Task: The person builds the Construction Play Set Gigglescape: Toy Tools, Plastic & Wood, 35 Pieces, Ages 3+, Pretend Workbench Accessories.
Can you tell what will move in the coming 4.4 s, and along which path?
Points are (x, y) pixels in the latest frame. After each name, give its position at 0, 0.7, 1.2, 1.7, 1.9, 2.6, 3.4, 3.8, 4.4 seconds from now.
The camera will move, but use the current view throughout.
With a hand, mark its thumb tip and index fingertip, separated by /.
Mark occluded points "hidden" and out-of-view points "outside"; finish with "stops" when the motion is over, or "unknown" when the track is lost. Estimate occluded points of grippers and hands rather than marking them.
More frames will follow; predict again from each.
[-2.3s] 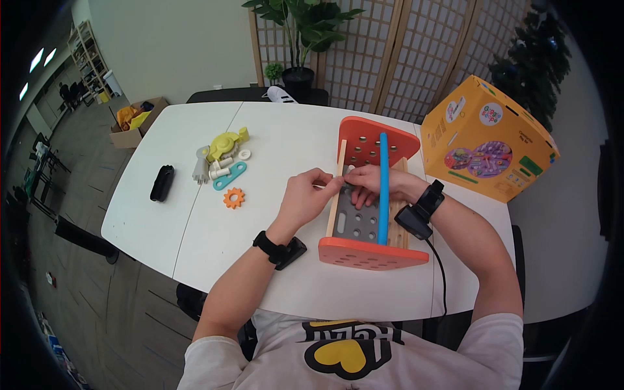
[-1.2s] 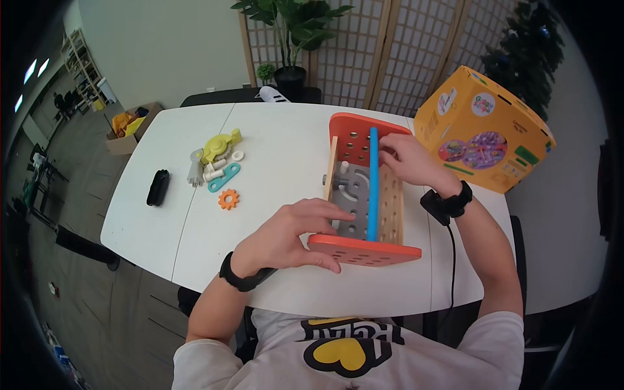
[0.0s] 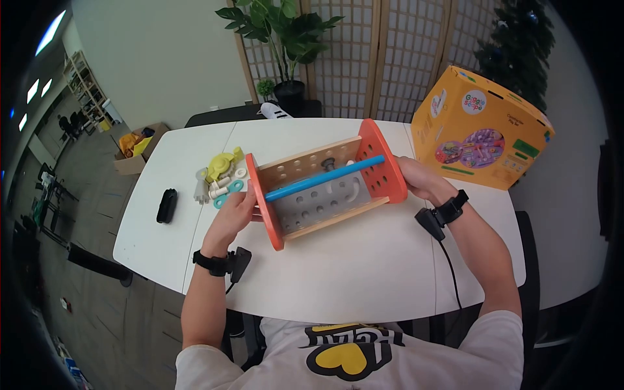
wooden toy workbench with orange ends: (324, 187) (331, 164) (343, 169) (342, 169) (343, 167) (337, 170) stops
orange toy gear: (231, 214) (231, 214) (231, 214) (231, 214) (231, 214) (231, 214) (225, 205) (234, 197) (277, 224)
white toy bolt: (218, 192) (218, 192) (218, 192) (218, 192) (219, 192) (220, 191) (204, 180) (219, 214) (277, 212)
left hand: (256, 182)/(269, 200) (246, 160)/(263, 148) (264, 177)/(284, 171) (271, 188)/(283, 179) (242, 186)/(242, 181) (211, 198)/(210, 194) (206, 198)/(196, 181) (229, 231)/(214, 202) (295, 239)/(272, 214)
right hand: (384, 150)/(372, 166) (407, 175)/(393, 136) (406, 202)/(404, 149) (403, 191)/(403, 144) (403, 178)/(406, 138) (254, 239)/(249, 228) (229, 207)/(229, 205) (252, 194)/(238, 162) (298, 231)/(290, 181)

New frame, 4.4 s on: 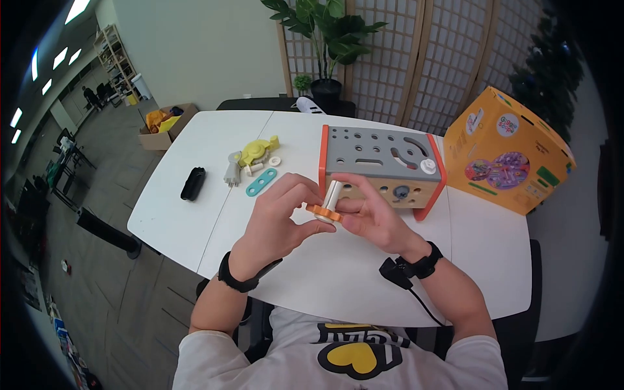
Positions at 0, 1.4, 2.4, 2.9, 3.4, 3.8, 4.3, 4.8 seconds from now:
wooden toy workbench with orange ends: (382, 169) (386, 170) (379, 170) (374, 172) (370, 183) (368, 187) stops
orange toy gear: (324, 213) (372, 195) (395, 190) stops
white toy bolt: (331, 200) (373, 200) (400, 194) stops
yellow and gray toy circular saw: (253, 153) (253, 153) (253, 153) (255, 151) (253, 133) (300, 88) (337, 120) (331, 141)
left hand: (334, 230)/(316, 203) (365, 207)/(377, 169) (333, 158)/(330, 145) (243, 158)/(237, 149) (240, 147)/(233, 136) (286, 113)/(274, 91) (320, 138)/(317, 106) (319, 145)/(314, 120)
right hand: (340, 222)/(335, 173) (375, 205)/(374, 192) (426, 179)/(423, 168) (421, 180)/(418, 161) (420, 191)/(413, 167) stops

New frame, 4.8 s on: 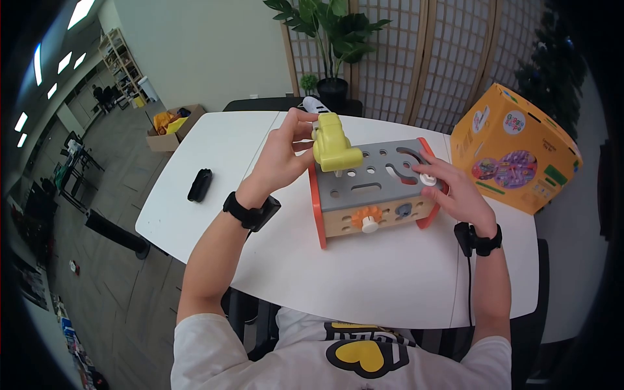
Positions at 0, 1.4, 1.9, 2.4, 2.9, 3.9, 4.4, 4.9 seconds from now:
wooden toy workbench with orange ends: (372, 190) (380, 176) (382, 176) (381, 177) (387, 176) (378, 181) (373, 173) (373, 179)
white toy bolt: hidden hidden (317, 179) (329, 175) (321, 173) (305, 170) (302, 169) hidden
yellow and gray toy circular saw: (332, 142) (322, 132) stops
left hand: (321, 146)/(316, 122) (256, 180)/(255, 173) (321, 191)/(316, 177) (330, 180)/(326, 157) (324, 182)/(354, 166) (308, 180)/(317, 149) (306, 179)/(308, 149) (307, 186)/(309, 158)
right hand: (424, 192)/(416, 169) (437, 149)/(429, 131) (436, 149)/(431, 130) (437, 153)/(439, 128) (433, 171)/(432, 167) (433, 170)/(433, 160) (429, 180)/(424, 151) (432, 185)/(420, 159)

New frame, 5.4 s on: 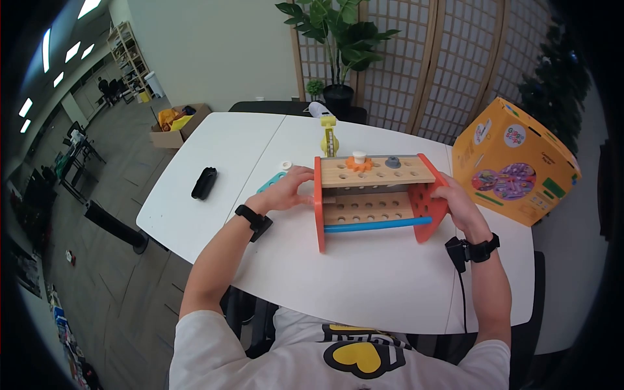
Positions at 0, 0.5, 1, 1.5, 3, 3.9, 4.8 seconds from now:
white round toy nut: (286, 165) (296, 158) (313, 147) (351, 195) (336, 202) stops
left hand: (314, 203)/(319, 179) (289, 170)/(289, 163) (310, 154)/(308, 148) (343, 208)/(341, 201) (309, 201)/(313, 198) stops
right hand: (433, 191)/(423, 176) (419, 196)/(419, 176) (374, 204)/(366, 184) (357, 200)/(347, 187) (339, 204)/(339, 200) stops

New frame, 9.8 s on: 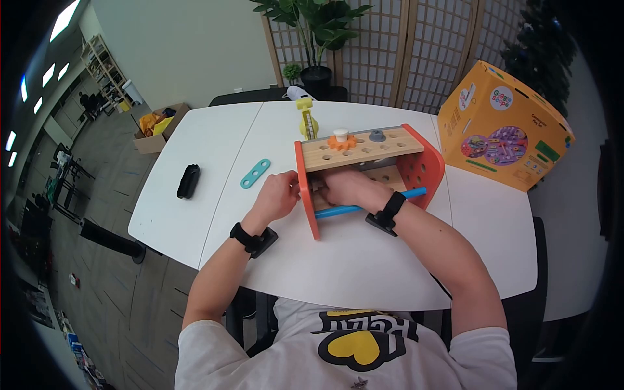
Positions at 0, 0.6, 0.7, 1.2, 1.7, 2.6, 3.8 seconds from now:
left hand: (294, 187)/(299, 184) (297, 187)/(300, 182) (298, 188)/(301, 181) (298, 188)/(301, 181) (300, 187)/(303, 182) (302, 189)/(304, 181) (289, 151)/(299, 145)
right hand: (327, 192)/(318, 182) (328, 191)/(316, 181) (328, 190)/(316, 180) (324, 192)/(310, 181) (322, 196)/(312, 184) (324, 190)/(322, 179) (434, 147)/(414, 142)

